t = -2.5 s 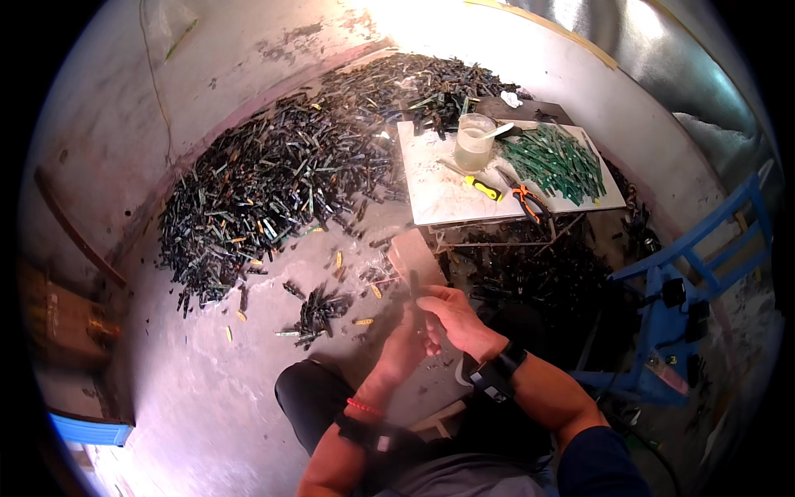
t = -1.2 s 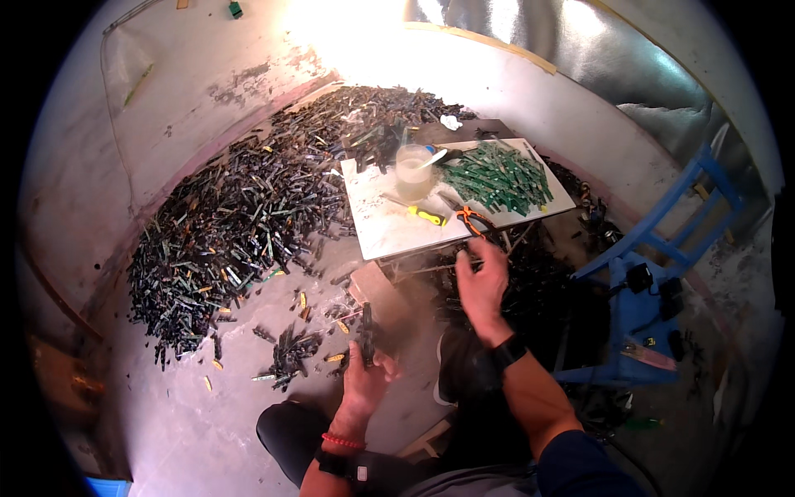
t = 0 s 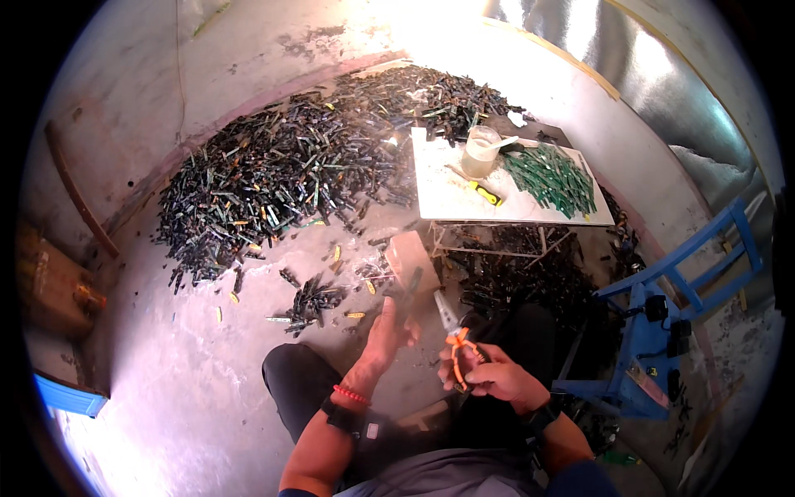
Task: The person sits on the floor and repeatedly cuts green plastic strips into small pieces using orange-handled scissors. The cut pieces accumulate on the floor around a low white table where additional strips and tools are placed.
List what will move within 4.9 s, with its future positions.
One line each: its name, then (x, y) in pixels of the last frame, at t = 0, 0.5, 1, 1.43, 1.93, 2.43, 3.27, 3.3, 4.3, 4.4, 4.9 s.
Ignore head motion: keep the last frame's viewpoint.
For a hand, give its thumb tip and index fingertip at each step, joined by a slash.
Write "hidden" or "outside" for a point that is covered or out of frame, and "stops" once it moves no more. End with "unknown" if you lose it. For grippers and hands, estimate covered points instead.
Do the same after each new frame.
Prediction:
orange-handled needle-nose pliers: (458, 340) (430, 352) (435, 350) (438, 347) (436, 348) (437, 351) (429, 347) (427, 347) (403, 358) (397, 354) (422, 337)
dark plastic circuit strip: (409, 294) (398, 309) (403, 308) (407, 306) (406, 309) (411, 310) (392, 307) (392, 307) (381, 303) (377, 304) (385, 304)
left hand: (385, 300)/(412, 325) (388, 306)/(405, 334) (387, 308)/(410, 337) (395, 309)/(412, 336) (397, 313)/(406, 340) (403, 312)/(413, 342) (383, 308)/(400, 328) (385, 308)/(401, 328) (374, 303)/(392, 322) (370, 303)/(390, 322) (379, 305)/(388, 324)
right hand: (471, 377)/(448, 354) (440, 381)/(419, 365) (444, 372)/(421, 362) (451, 358)/(421, 362) (445, 360)/(420, 365) (444, 359)/(422, 370) (427, 362)/(435, 352) (425, 362)/(433, 353) (407, 373)/(398, 375) (402, 366)/(394, 373) (426, 352)/(432, 346)

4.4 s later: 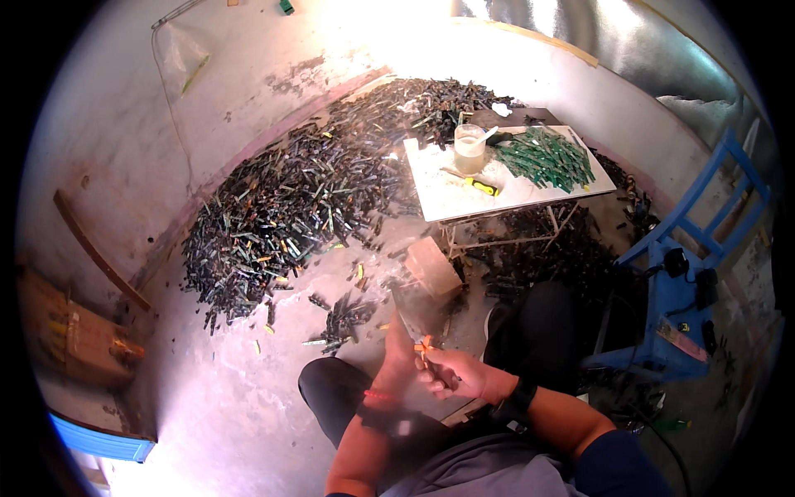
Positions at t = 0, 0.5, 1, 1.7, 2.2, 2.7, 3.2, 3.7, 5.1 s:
orange-handled needle-nose pliers: (422, 348) (446, 329) (442, 333) (453, 332) (446, 345) (439, 358) stops
dark plastic circuit strip: (400, 307) (409, 307) (405, 309) (414, 312) (416, 314) (418, 319) (418, 315) stops
left hand: (394, 308)/(414, 322) (403, 308)/(415, 326) (394, 304)/(414, 325) (408, 316)/(412, 330) (407, 311)/(425, 325) (406, 315)/(424, 323) (421, 323)/(419, 321) (421, 320)/(420, 321) (418, 327)/(419, 317)
right hand: (429, 359)/(423, 367) (452, 344)/(457, 338) (449, 348)/(454, 339) (457, 343)/(465, 340) (446, 365)/(448, 359) (441, 379)/(438, 383) (446, 367)/(448, 369) (444, 365)/(441, 373) (442, 365)/(433, 374)

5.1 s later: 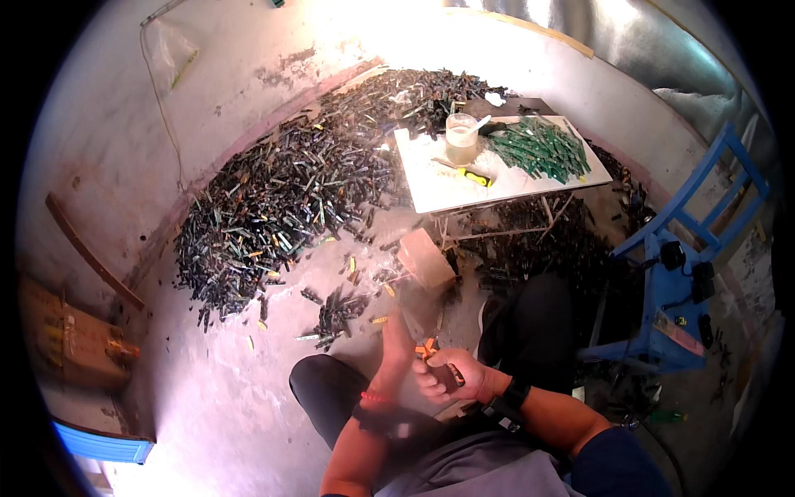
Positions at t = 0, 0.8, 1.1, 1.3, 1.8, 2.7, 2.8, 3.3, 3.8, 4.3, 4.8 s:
orange-handled needle-nose pliers: (426, 350) (423, 350) (450, 321) (444, 333) (454, 320) (421, 351) (420, 355) (425, 351) (467, 318) (430, 363) (461, 316)
left hand: (409, 322)/(409, 311) (407, 322)/(406, 313) (400, 314)/(410, 330) (404, 309)/(417, 327) (403, 313)/(410, 322) (397, 310)/(409, 316) (388, 310)/(404, 318) (391, 304)/(413, 316) (381, 299)/(419, 317) (387, 302)/(399, 331) (371, 304)/(406, 330)
right hand: (433, 362)/(424, 370) (429, 366)/(425, 372) (461, 331)/(469, 320) (444, 354)/(447, 352) (461, 327)/(468, 320) (423, 364)/(424, 370) (421, 369)/(420, 375) (426, 368)/(424, 372) (479, 333)/(484, 320) (437, 384)/(434, 386) (470, 333)/(478, 322)

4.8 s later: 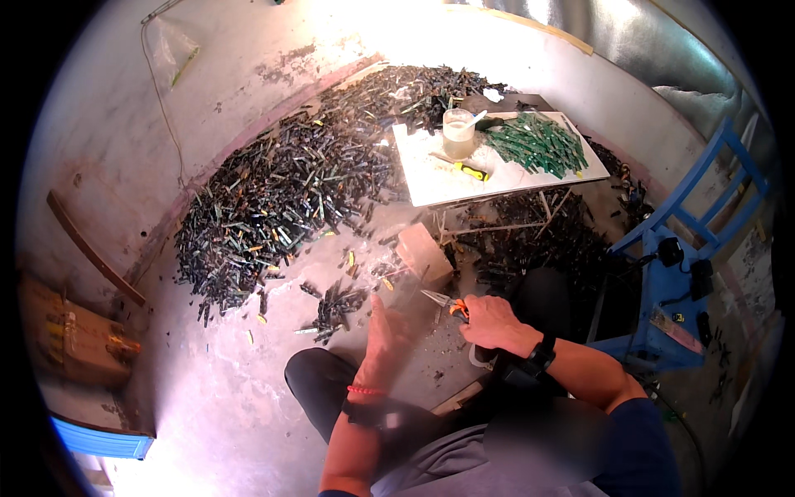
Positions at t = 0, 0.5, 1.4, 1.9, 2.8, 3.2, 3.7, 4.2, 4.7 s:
orange-handled needle-nose pliers: (457, 308) (438, 329) (457, 321) (413, 361) (435, 328) (434, 333) (427, 360) (458, 319) (419, 364)
dark plastic circuit strip: (397, 303) (397, 301) (400, 307) (390, 315) (397, 304) (395, 305) (401, 312) (401, 306) (387, 321)
left hand: (368, 296)/(402, 322) (383, 298)/(405, 323) (394, 297)/(409, 317) (379, 291)/(384, 323) (386, 306)/(403, 322) (383, 297)/(403, 322) (395, 300)/(410, 328) (385, 295)/(408, 320) (390, 305)/(397, 330)
right hand: (465, 325)/(473, 314) (444, 348)/(446, 344) (471, 334)/(474, 318) (415, 381)/(411, 382) (443, 343)/(450, 335) (438, 351)/(444, 343) (433, 385)/(432, 381) (469, 335)/(475, 320) (426, 390)/(424, 384)

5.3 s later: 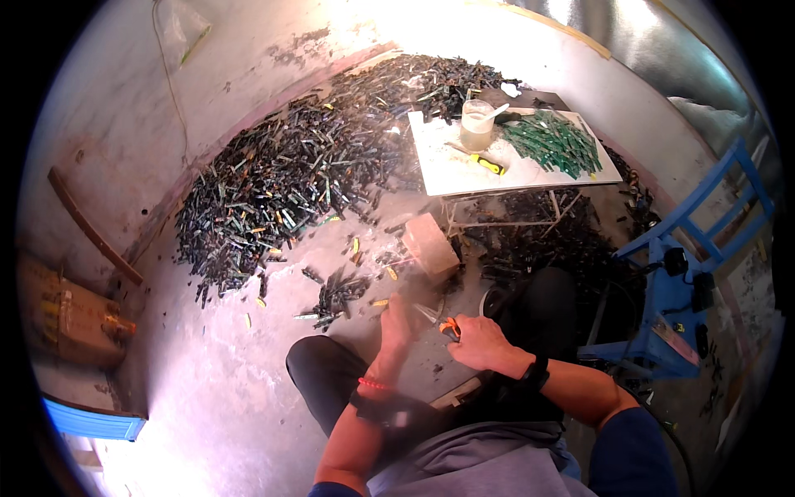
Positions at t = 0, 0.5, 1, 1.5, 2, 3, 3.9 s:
orange-handled needle-nose pliers: (448, 327) (431, 340) (445, 338) (459, 321) (442, 339) (449, 257) (455, 258)
dark plastic circuit strip: (405, 298) (400, 300) (402, 305) (405, 301) (403, 297) (422, 297) (428, 304)
left hand: (392, 293)/(413, 317) (394, 295)/(405, 314) (394, 291)/(418, 312) (393, 291)/(409, 311) (391, 290)/(399, 315) (406, 293)/(420, 326) (416, 298)/(433, 315)
right hand: (456, 343)/(461, 334) (433, 363)/(430, 365) (453, 357)/(454, 352) (472, 336)/(477, 326) (449, 365)/(447, 365) (434, 272)/(436, 270) (447, 272)/(443, 270)

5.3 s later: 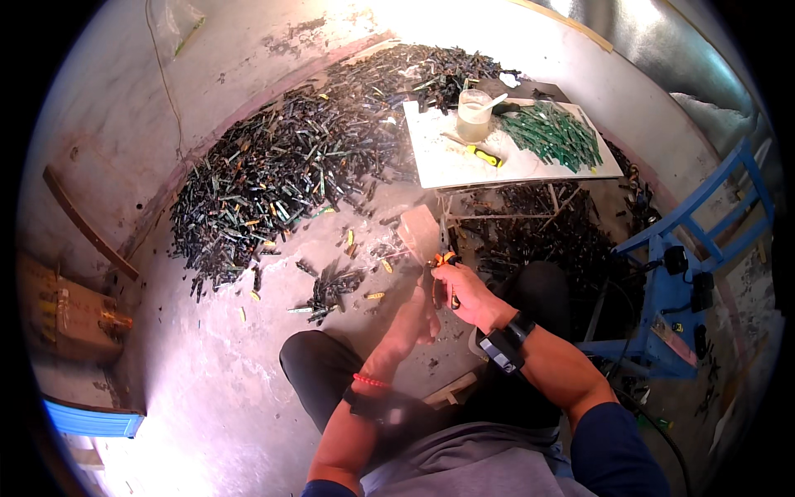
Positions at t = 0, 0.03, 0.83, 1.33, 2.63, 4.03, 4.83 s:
orange-handled needle-nose pliers: (443, 261) (443, 261) (452, 294) (452, 304) (453, 306) (445, 305) (437, 314)
dark plastic circuit strip: (426, 287) (426, 287) (418, 285) (418, 281) (417, 285) (414, 281) (402, 287)
left hand: (417, 285)/(429, 316) (417, 285)/(430, 316) (406, 282)/(420, 315) (410, 284)/(415, 317) (412, 286)/(420, 321) (402, 284)/(415, 316) (409, 300)/(405, 302)
right hand: (438, 269)/(427, 277) (438, 269)/(427, 276) (457, 308)/(445, 311) (456, 317)/(446, 327) (455, 314)/(449, 331) (446, 322)/(440, 328) (434, 324)/(432, 333)

